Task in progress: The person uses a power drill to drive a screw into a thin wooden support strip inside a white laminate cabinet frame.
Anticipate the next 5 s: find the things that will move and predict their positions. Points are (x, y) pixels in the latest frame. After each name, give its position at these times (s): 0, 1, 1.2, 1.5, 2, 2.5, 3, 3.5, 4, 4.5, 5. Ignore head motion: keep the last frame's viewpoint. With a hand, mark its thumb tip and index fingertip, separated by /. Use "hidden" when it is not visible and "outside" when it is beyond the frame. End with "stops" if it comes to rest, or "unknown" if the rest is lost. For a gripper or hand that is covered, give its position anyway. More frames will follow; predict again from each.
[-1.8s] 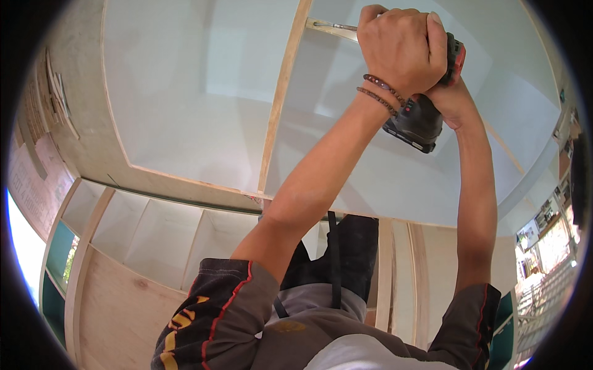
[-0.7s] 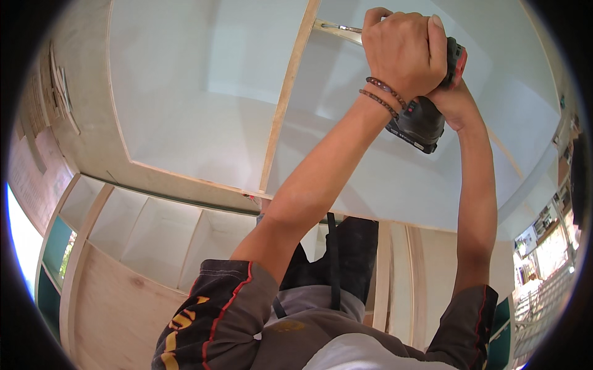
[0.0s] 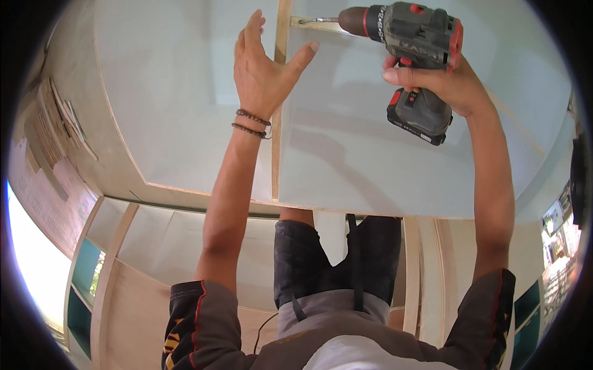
grey and red cordless drill: (417, 54) (425, 96) (428, 102) (427, 105) (428, 98) (419, 64) (414, 63) (415, 74) (412, 85) (422, 83) (433, 84)
silver screw: (309, 20) (309, 20) (309, 20) (309, 20) (309, 20) (309, 20) (309, 20) (295, 47) (299, 53) (300, 45) (307, 49)
left hand: (314, 47)/(260, 15) (329, 28)/(276, 34) (332, 24)/(273, 31) (329, 24)/(272, 34) (325, 17)/(276, 30) (326, 24)/(280, 39) (329, 25)/(277, 42) (319, 37)/(268, 50) (322, 44)/(270, 54) (327, 37)/(274, 43) (327, 40)/(279, 46)
right hand: (390, 78)/(393, 62) (388, 73)/(394, 48) (401, 75)/(402, 44) (394, 73)/(396, 42) (390, 69)/(399, 59) (386, 80)/(396, 68) (388, 85)/(396, 71) (391, 97)/(394, 79) (390, 103)/(398, 95) (397, 106)/(402, 95) (405, 106)/(409, 84)

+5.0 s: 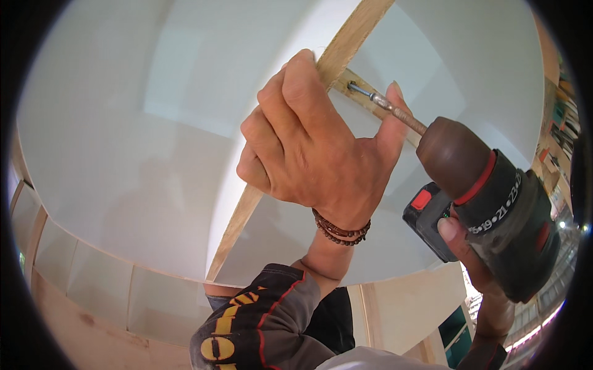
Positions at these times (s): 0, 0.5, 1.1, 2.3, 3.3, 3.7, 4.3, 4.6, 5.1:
grey and red cordless drill: (491, 211) (483, 231) (460, 224) (471, 192) (477, 196) (464, 194) (442, 178) (419, 148) (430, 158)
silver screw: (360, 91) (360, 107) (345, 108) (352, 92) (374, 92) (369, 100) (361, 112) (334, 88) (343, 95)
left hand: (384, 85)/(303, 56) (395, 93)/(302, 69) (384, 98)/(295, 75) (381, 81)/(302, 63) (414, 92)/(325, 62) (399, 100)/(332, 77) (380, 112)/(335, 98) (357, 91)/(310, 77) (369, 98)/(318, 85)
right hand: (445, 221)/(458, 193) (437, 237)/(452, 208) (416, 227)/(429, 204) (426, 203)/(438, 185) (436, 203)/(445, 195) (421, 198)/(431, 187) (404, 190)/(413, 183) (379, 158)/(392, 155) (391, 170)/(404, 156)

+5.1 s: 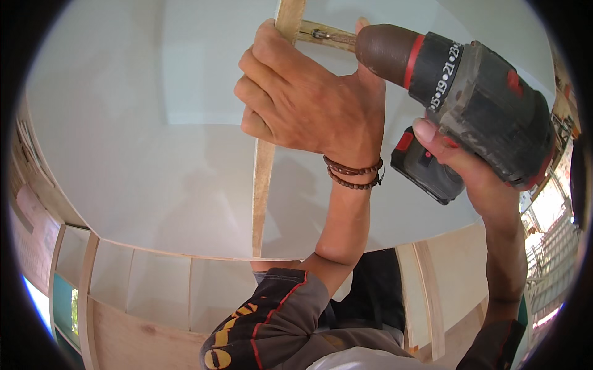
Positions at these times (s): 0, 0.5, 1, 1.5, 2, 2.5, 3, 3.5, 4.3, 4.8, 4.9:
grey and red cordless drill: (471, 106) (471, 105) (415, 91) (421, 125) (389, 138) (368, 88) (374, 82) (362, 48) (362, 38) (354, 24) (351, 23)
silver screw: (315, 34) (319, 30) (302, 49) (280, 44) (280, 44) (280, 44) (280, 44) (267, 23) (259, 17) (253, 12) (253, 12)
left hand: (356, 30)/(270, 31) (354, 27)/(277, 25) (324, 49)/(280, 54) (293, 69)/(272, 36) (275, 50)/(274, 35) (285, 56)/(284, 26) (288, 53)/(281, 20) (278, 35)/(268, 16) (271, 27)/(257, 2) (261, 22)/(251, 2) (260, 22)/outside
right hand: (416, 130)/(431, 105) (429, 111)/(442, 88) (385, 110)/(390, 88) (395, 134)/(400, 125) (364, 156)/(372, 142) (338, 99)/(350, 87) (341, 96)/(355, 81) (330, 60)/(344, 55) (333, 55)/(346, 48) (323, 39)/(336, 31) (322, 39)/(333, 31)

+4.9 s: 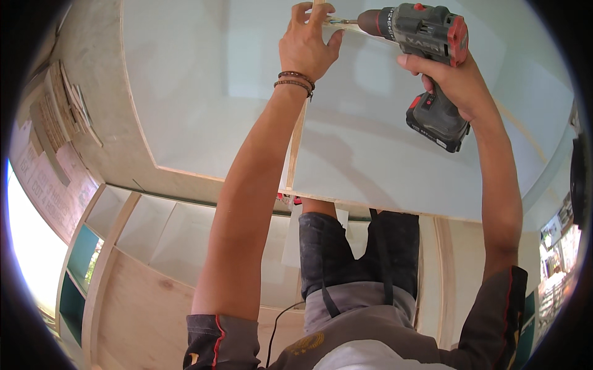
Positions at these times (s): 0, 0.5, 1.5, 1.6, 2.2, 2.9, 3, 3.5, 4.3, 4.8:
grey and red cordless drill: (429, 51) (423, 49) (423, 35) (427, 37) (441, 111) (473, 289) (468, 293) (418, 338) (352, 333) (365, 325)
silver screw: (332, 21) (328, 19) outside outside hidden hidden hidden hidden hidden hidden
left hand: (337, 33)/(330, 8) (336, 33)/outside (328, 16)/outside (328, 15)/outside (311, 11)/(303, 2) (304, 229)/(297, 220) (307, 221)/(302, 211) (286, 214)/(283, 197) (331, 204)/(322, 182) (315, 256)/(310, 241)
right hand: (401, 63)/(411, 56) (397, 61)/(407, 47) (393, 40)/(405, 31) (396, 40)/(408, 31) (422, 111)/(434, 101) (452, 303)/(466, 279) (448, 305)/(465, 280) (407, 338)/(413, 335) (356, 331)/(357, 332) (369, 324)/(369, 325)

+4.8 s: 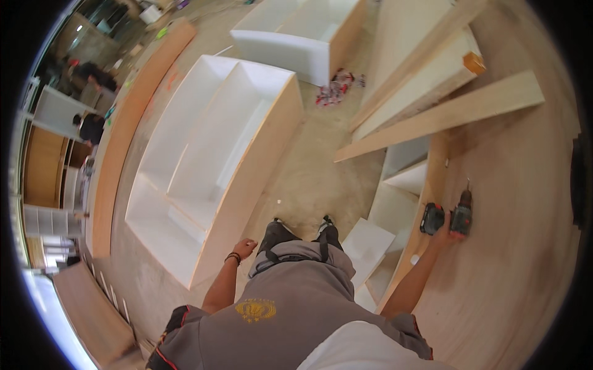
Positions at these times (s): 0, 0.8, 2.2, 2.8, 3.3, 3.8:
left hand: (257, 243)/(254, 243) (267, 224)/(266, 230) (287, 102)/(279, 107) (260, 81)/(257, 90) (204, 65)/(206, 71) (206, 67)/(206, 72)
right hand: (449, 211)/(459, 211) (414, 219)/(428, 219) (349, 18)/(350, 17) (294, 6)/(295, 6) (258, 27)/(260, 28) (231, 27)/(233, 28)

